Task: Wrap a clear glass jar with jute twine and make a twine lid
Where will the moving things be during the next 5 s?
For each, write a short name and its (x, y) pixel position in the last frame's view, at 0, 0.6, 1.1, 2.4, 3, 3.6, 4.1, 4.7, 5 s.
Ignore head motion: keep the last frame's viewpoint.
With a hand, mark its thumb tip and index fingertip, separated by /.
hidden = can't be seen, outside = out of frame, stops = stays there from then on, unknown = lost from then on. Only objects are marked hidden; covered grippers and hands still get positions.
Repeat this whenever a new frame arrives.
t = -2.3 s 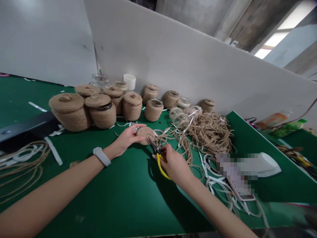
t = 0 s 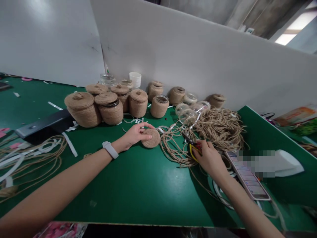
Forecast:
yellow and red scissors: (192, 147) (199, 147) stops
round coiled twine lid: (151, 138) (147, 157) stops
small twine knob: (87, 156) (87, 156) (87, 156) (87, 156) (144, 135) (154, 135) (155, 137) (154, 139) (154, 139)
loose twine strand with white tape: (172, 143) (174, 131) (166, 131) (165, 132) (167, 129) (171, 129) stops
left hand: (154, 137)/(154, 129) (143, 155)/(148, 148) (99, 154)/(96, 159) (146, 128)/(148, 130) (149, 137)/(149, 132) (155, 139)/(157, 132) (156, 139)/(156, 134) (156, 142)/(158, 136) (156, 138)/(156, 136)
right hand: (196, 148)/(197, 143) (191, 144)/(184, 138) (164, 138)/(163, 138) (171, 135)/(168, 130) (163, 137)/(163, 133) (158, 138)/(158, 134) (157, 140)/(157, 135) (156, 142)/(155, 137) (156, 140)/(156, 138)

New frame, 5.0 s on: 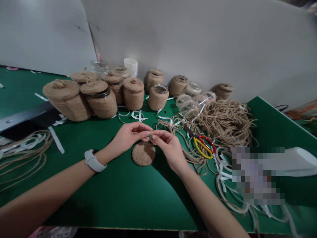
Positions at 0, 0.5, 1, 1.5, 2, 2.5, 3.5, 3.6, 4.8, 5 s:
small twine knob: (151, 134) (152, 133) (150, 136) (149, 134) (148, 131) (145, 132) hidden hidden hidden hidden
loose twine strand with white tape: (169, 124) (169, 124) (169, 124) (169, 124) (169, 124) (168, 125) (157, 128) (157, 128) (160, 127) (160, 127)
left hand: (151, 133)/(152, 131) (151, 134)/(151, 132) (150, 138)/(146, 134) (150, 138)/(149, 130) (149, 135)/(149, 130) (144, 131)/(150, 127) (146, 123)/(151, 119) (151, 130)/(153, 119) (149, 130)/(151, 134) (153, 135)/(149, 136)
right hand: (152, 136)/(151, 133) (153, 136)/(153, 133) (151, 139)/(153, 137) (151, 136)/(154, 133) (155, 134)/(155, 130) (162, 132)/(161, 133) (150, 141)/(147, 142) (149, 143)/(145, 142) (156, 136)/(154, 137) (156, 137)/(153, 134)

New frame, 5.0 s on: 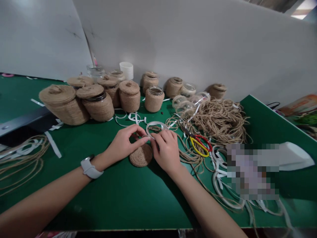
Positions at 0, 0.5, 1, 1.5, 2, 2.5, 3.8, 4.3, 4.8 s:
loose twine strand with white tape: (155, 128) (153, 129) (153, 132) (152, 132) (152, 135) (164, 132) (158, 128) stops
small piece of white tape: hidden hidden hidden hidden hidden hidden (154, 136) (147, 136) (146, 139)
left hand: (148, 136)/(146, 137) (148, 141)/(143, 132) (144, 139)/(141, 143) (148, 143)/(141, 138) (147, 141)/(146, 145) (144, 151)/(146, 154) (142, 129)/(148, 134) (145, 134)/(143, 144) (146, 137)/(146, 142)
right hand: (152, 138)/(149, 135) (152, 139)/(147, 134) (151, 138)/(150, 139) (152, 137)/(151, 140) (151, 139)/(151, 142) (173, 126)/(170, 133) (158, 135)/(155, 136) (152, 138)/(148, 140) (150, 140)/(148, 141)

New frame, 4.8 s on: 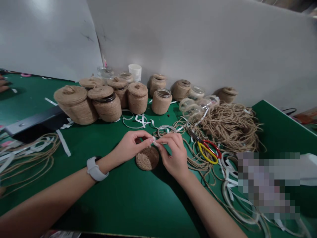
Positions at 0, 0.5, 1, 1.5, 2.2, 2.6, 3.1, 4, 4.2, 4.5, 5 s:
left hand: (154, 140)/(153, 144) (154, 144)/(152, 150) (153, 146)/(152, 154) (155, 146)/(156, 148) (149, 142)/(158, 139) (150, 142)/(158, 139) (152, 143)/(155, 140) (151, 144)/(154, 143) stops

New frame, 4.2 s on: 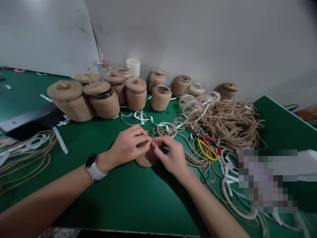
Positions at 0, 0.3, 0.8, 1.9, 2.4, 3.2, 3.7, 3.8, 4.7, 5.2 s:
left hand: (150, 141)/(152, 141) (150, 142)/(152, 143) (153, 141)/(153, 141) (154, 137)/(150, 141) (154, 136)/(148, 140) (155, 139)/(150, 141) (155, 139)/(150, 142) (155, 139)/(151, 142) (150, 141)/(152, 141) (151, 144)/(150, 146)

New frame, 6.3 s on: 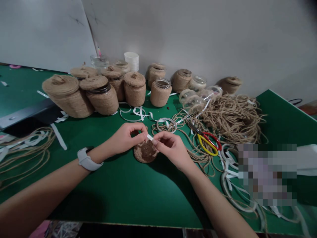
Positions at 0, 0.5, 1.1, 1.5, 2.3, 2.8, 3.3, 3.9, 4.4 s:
small twine knob: hidden hidden hidden hidden (144, 129) (145, 129) (149, 131) (150, 132) (151, 126)
small piece of white tape: (150, 138) (151, 135) (149, 134) (152, 132) (160, 128) (158, 129) (156, 130) (152, 132) (152, 128)
left hand: (148, 134)/(145, 141) (151, 128)/(146, 136) (149, 129)/(146, 135) (151, 131)/(150, 137) (136, 122)/(130, 129) (147, 132)/(148, 126) (151, 132)/(149, 130) (153, 133)/(151, 130) (151, 130)/(152, 124)
right hand: (151, 142)/(153, 142) (153, 138)/(153, 139) (153, 137)/(149, 135) (154, 136)/(151, 137) (162, 128)/(159, 128) (163, 128)/(158, 127) (162, 140)/(154, 131) (157, 142)/(149, 131) (157, 139)/(149, 128)

